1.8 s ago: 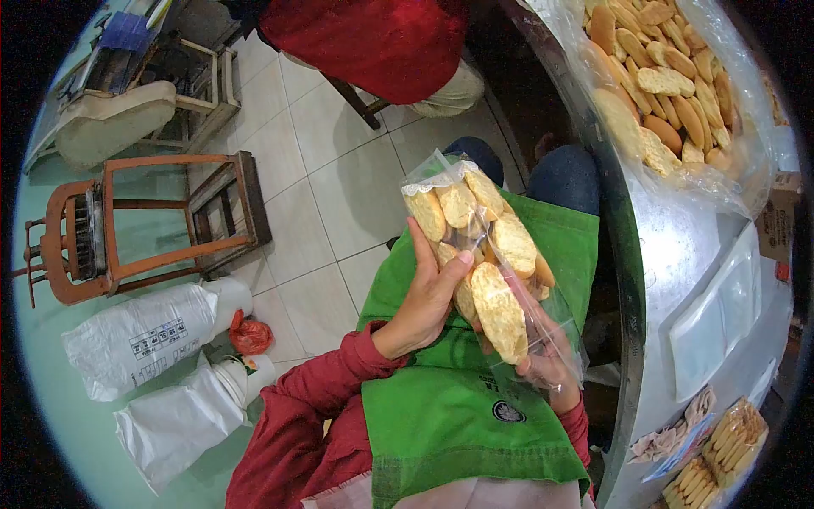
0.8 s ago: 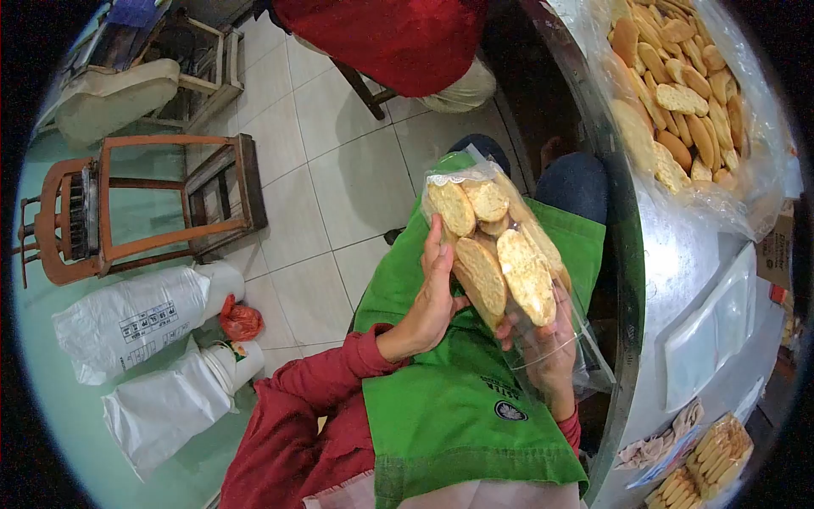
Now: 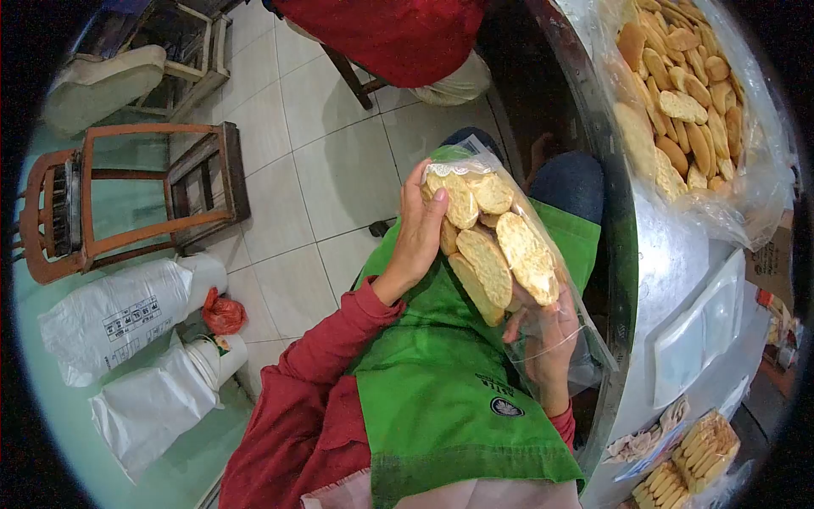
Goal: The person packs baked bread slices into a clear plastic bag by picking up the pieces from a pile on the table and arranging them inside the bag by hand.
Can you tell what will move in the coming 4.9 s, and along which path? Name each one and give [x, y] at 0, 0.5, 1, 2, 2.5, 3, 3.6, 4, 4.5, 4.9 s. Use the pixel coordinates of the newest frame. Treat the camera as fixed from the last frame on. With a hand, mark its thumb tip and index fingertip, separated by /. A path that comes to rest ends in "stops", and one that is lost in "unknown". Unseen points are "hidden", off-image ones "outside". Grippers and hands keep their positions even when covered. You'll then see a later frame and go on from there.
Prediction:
small clear bag of bread slices: [506, 255] [511, 252] [497, 259] [497, 303] [500, 301] [500, 301] [500, 301] [502, 301] [497, 312] [498, 312]
left hand: [436, 190]/[427, 164] [435, 191]/[425, 157] [409, 141]/[433, 159] [418, 212]/[432, 196] [439, 218]/[439, 195] [439, 215]/[441, 195] [439, 212]/[440, 194] [442, 210]/[442, 194] [426, 241]/[426, 201] [430, 235]/[432, 201]
right hand: [555, 300]/[540, 266] [558, 288]/[546, 263] [547, 304]/[536, 272] [521, 345]/[502, 314] [517, 346]/[497, 299] [511, 350]/[491, 300] [503, 359]/[491, 304] [519, 353]/[491, 314] [546, 334]/[503, 336] [537, 331]/[512, 339]

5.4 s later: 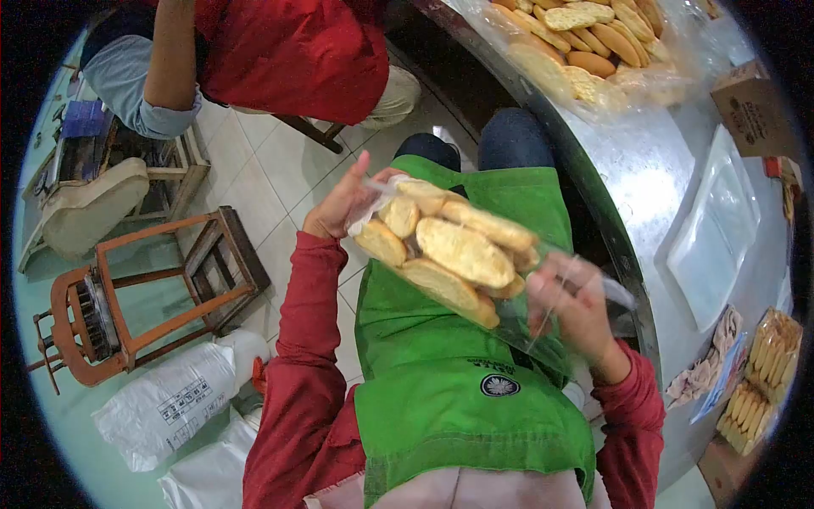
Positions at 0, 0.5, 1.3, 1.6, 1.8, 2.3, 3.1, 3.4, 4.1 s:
small clear bag of bread slices: [468, 261] [483, 244] [451, 251] [436, 201] [414, 194] [511, 251] [530, 320] [612, 335] [600, 317]
left hand: [360, 149]/[412, 177] [345, 190]/[398, 161] [368, 189]/[421, 150] [357, 194]/[403, 158] [381, 193]/[427, 165] [392, 233]/[471, 198] [475, 252]/[521, 258] [457, 336]/[513, 171] [522, 341]/[621, 215]
right hand: [531, 279]/[537, 297] [563, 252]/[541, 273] [505, 308]/[453, 265] [629, 264]/[639, 280] [528, 346]/[538, 323] [744, 427]/[739, 437] [626, 467]/[625, 436] [686, 384]/[684, 323] [619, 364]/[616, 329]

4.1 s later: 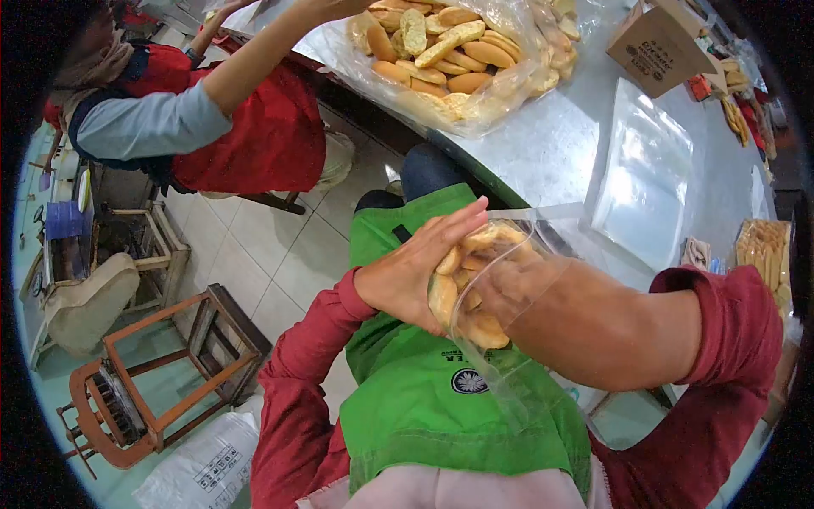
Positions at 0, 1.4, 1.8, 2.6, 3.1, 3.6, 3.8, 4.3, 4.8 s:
small clear bag of bread slices: [496, 293] [513, 281] [512, 284] [511, 279] [510, 282] [514, 288] [510, 289] stops
left hand: [451, 328]/[486, 211] [461, 319]/[508, 203] [461, 318]/[506, 205] [459, 321]/[494, 205] [456, 320]/[502, 210] [460, 327]/[500, 218] stops
right hand: [523, 325]/[513, 298] [527, 299]/[496, 277] [536, 319]/[524, 305] [540, 328]/[523, 297] [546, 324]/[545, 290] [545, 345]/[537, 320] [528, 337]/[513, 313] [538, 328]/[501, 297] [497, 324]/[486, 298]

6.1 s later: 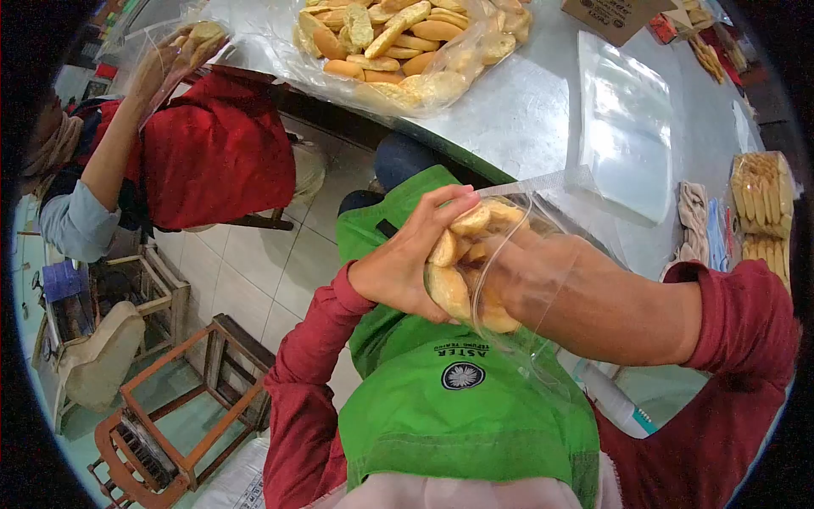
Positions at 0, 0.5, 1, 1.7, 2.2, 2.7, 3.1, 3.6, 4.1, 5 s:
small clear bag of bread slices: [499, 270] [510, 274] [512, 277] [509, 281] [525, 313] [534, 328] [524, 318] [513, 309] [499, 296] [471, 313]
left hand: [451, 311]/[481, 194] [462, 318]/[491, 204] [464, 320]/[493, 212] [463, 322]/[489, 214] [483, 344]/[506, 257] unknown
right hand: [519, 297]/[506, 279] [529, 309]/[504, 282] [507, 301]/[492, 272] [521, 317]/[513, 306] [547, 360]/[529, 341] [534, 351]/[529, 298] [514, 350]/[508, 304] [504, 344]/[489, 302] [492, 323]/[478, 301] [680, 224]/[691, 210]

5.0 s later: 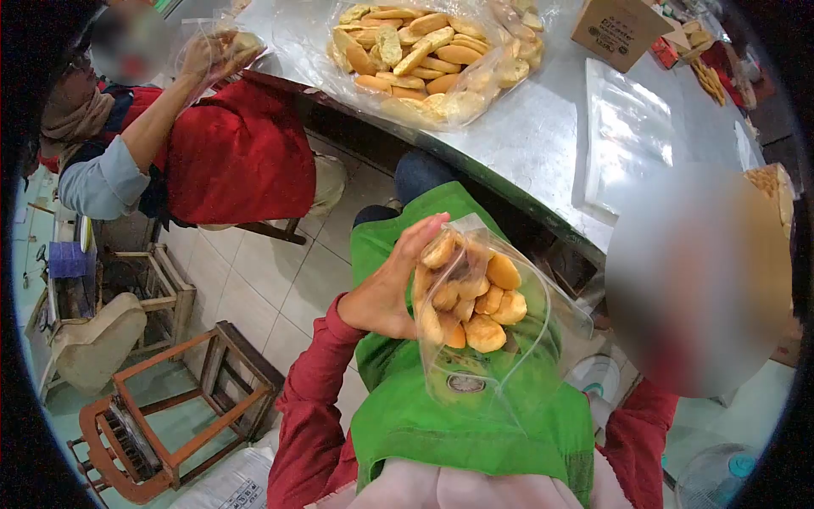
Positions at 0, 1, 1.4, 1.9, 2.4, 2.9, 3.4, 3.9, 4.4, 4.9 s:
small clear bag of bread slices: [486, 308] [436, 242] [461, 227] [438, 203] [466, 219] [458, 189] [456, 193] [457, 191] [464, 198] [464, 200]
large plastic sack of bread slices: [422, 57] [422, 57] [426, 33] [433, 40] [431, 38] [440, 47] [426, 41] stops
left hand: [440, 336]/[442, 219] [423, 289]/[366, 197] [428, 278]/[367, 191] [433, 267]/[330, 172] [435, 266]/[365, 176] [447, 258]/[354, 153] [444, 255]/[358, 154] [445, 255]/[357, 154] [448, 258]/[370, 155] [448, 261]/[371, 158]
right hand: [684, 241]/[693, 227] [426, 58]/[401, 44] outside [449, 6]/[459, 6] outside/[473, 7] [481, 19]/[482, 13] outside [464, 6]/[467, 4] [463, 2]/outside outside

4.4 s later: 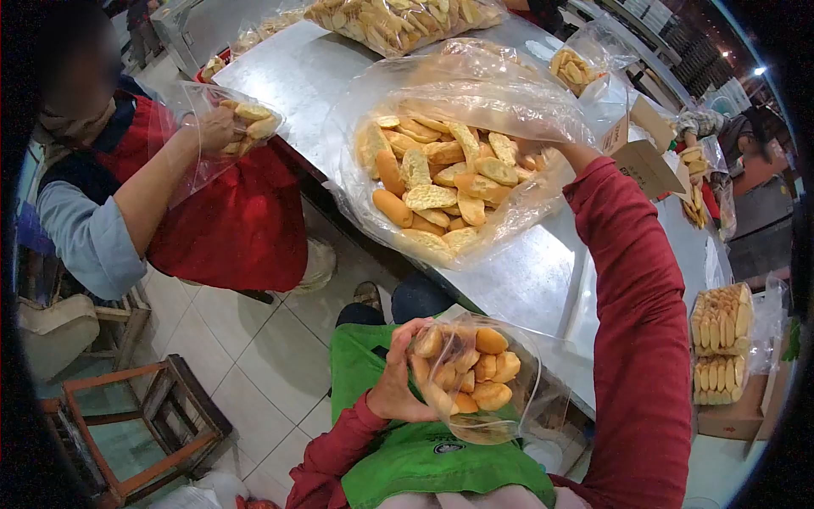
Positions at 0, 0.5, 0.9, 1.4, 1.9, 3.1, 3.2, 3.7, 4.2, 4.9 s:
small clear bag of bread slices: [481, 373] [480, 373] [479, 373] [477, 370] [477, 375] [479, 380] [479, 383] [474, 388] [494, 393] [522, 398]
large plastic sack of bread slices: [458, 163] [456, 163] [453, 160] [452, 162] [448, 156] [437, 167] [438, 168] [460, 192] stops
oval bread slice: hidden hidden hidden hidden hidden hidden hidden [490, 118] [553, 275] [570, 306]
oval bread slice: hidden hidden hidden hidden hidden hidden hidden hidden [559, 282] [564, 394]
left hand: [451, 406]/[410, 330] [451, 408]/[409, 329] [450, 405]/[413, 325] [451, 405]/[407, 329] [443, 405]/[412, 321] [446, 412]/[417, 326] [443, 409]/[419, 328] [440, 406]/[412, 321] [462, 411]/[449, 352] [507, 422]/[521, 389]
right hand: [508, 134]/[508, 128] [493, 99]/[497, 93] [487, 109]/[492, 102] [506, 144]/[509, 132] [469, 98]/[471, 93] [476, 114]/[477, 121] [476, 118]/[476, 126] [494, 133]/[502, 115] [556, 288]/[567, 273] [590, 404]/[582, 382]

